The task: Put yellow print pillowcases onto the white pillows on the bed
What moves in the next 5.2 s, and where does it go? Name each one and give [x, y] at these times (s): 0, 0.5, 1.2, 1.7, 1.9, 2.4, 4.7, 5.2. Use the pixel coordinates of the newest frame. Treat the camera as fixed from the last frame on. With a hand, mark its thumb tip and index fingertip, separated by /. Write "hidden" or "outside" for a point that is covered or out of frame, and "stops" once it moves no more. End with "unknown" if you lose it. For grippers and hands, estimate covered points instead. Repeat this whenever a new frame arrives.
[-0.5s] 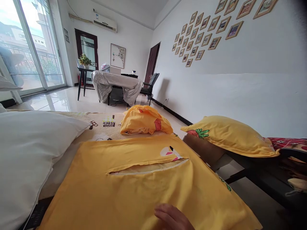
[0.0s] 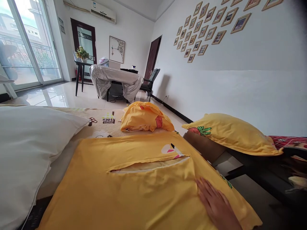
yellow print zippered pillowcase: [143, 178] [143, 178] [143, 178] [143, 178] [143, 178] [149, 182] stops
right hand: [199, 195]/[195, 180] [157, 191]/[149, 178] [198, 170]/[195, 161] [206, 169]/[203, 162] [207, 169]/[203, 161] [202, 157]/[204, 159] [167, 223]/[157, 196] [215, 201]/[213, 185]

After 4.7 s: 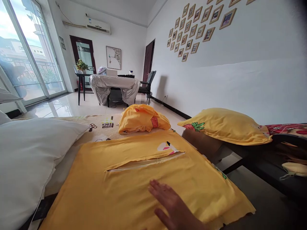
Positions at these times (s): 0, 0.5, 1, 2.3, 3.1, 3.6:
yellow print zippered pillowcase: [140, 178] [140, 178] [140, 178] [140, 178] [140, 178] [133, 167]
right hand: [154, 209]/[147, 187] [207, 191]/[206, 177] [148, 162]/[145, 151] [170, 136]/[170, 136] [194, 168]/[191, 160] [147, 165]/[146, 166]

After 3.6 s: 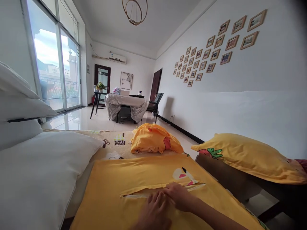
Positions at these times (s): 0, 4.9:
white pillow with dark side panel: [44, 172] [189, 168]
yellow print zippered pillowcase: [154, 195] outside
left hand: [171, 222]/[170, 199] [124, 161]/[121, 171]
right hand: [166, 194]/[164, 195] [259, 161]/[259, 165]

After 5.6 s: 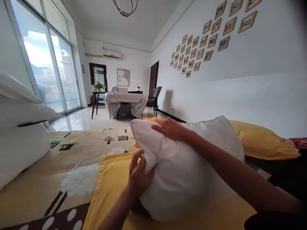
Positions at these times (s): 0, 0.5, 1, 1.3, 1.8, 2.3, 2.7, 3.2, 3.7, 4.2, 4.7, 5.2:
white pillow with dark side panel: [187, 167] [180, 165] [185, 163] [199, 159] [192, 159] [191, 158] [190, 158] [191, 162] [190, 158] [184, 160] [183, 163] [184, 159]
left hand: [151, 164]/[150, 163] [145, 169]/[142, 152] unknown
right hand: [153, 125]/[155, 130] [151, 130]/[157, 130] [155, 167]/[152, 169] [149, 191]/[149, 191] [142, 202]/[143, 181] [144, 189]/[145, 186] [149, 178]/[151, 181] [154, 184]/[159, 189] [161, 166]/[158, 170] [157, 173]/[158, 169] [164, 151]/[154, 138] [170, 151]/[163, 146]

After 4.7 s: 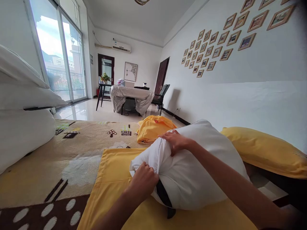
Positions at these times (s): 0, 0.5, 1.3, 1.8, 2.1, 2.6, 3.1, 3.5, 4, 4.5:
white pillow with dark side panel: [191, 167] [194, 164] [192, 160] [188, 159] [190, 160] [191, 159] [197, 161] [200, 164] stops
left hand: [153, 178]/[153, 182] [143, 177]/[144, 179] [145, 172]/[146, 176] [144, 165]/[146, 165] [143, 166]/[141, 165] [150, 177]/[153, 175] [147, 170]/[151, 160] [150, 163]/[151, 161] [147, 159]/[147, 163] [147, 160]/[147, 162]
right hand: [170, 152]/[160, 137] [177, 152]/[170, 146] [166, 165]/[161, 168] [161, 175]/[155, 157] [163, 169]/[155, 151] [160, 172]/[159, 168] [171, 171]/[159, 153] [179, 172]/[169, 152] [185, 166]/[177, 147] [182, 170]/[173, 149]

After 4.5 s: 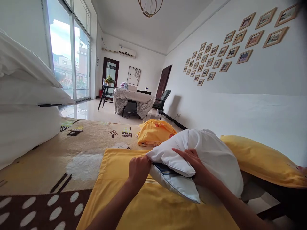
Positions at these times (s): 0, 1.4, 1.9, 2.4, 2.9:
left hand: [148, 159]/[148, 162] [153, 161]/[150, 163] [159, 164]/[153, 169] [149, 162]/[142, 166] [153, 169]/[141, 175]

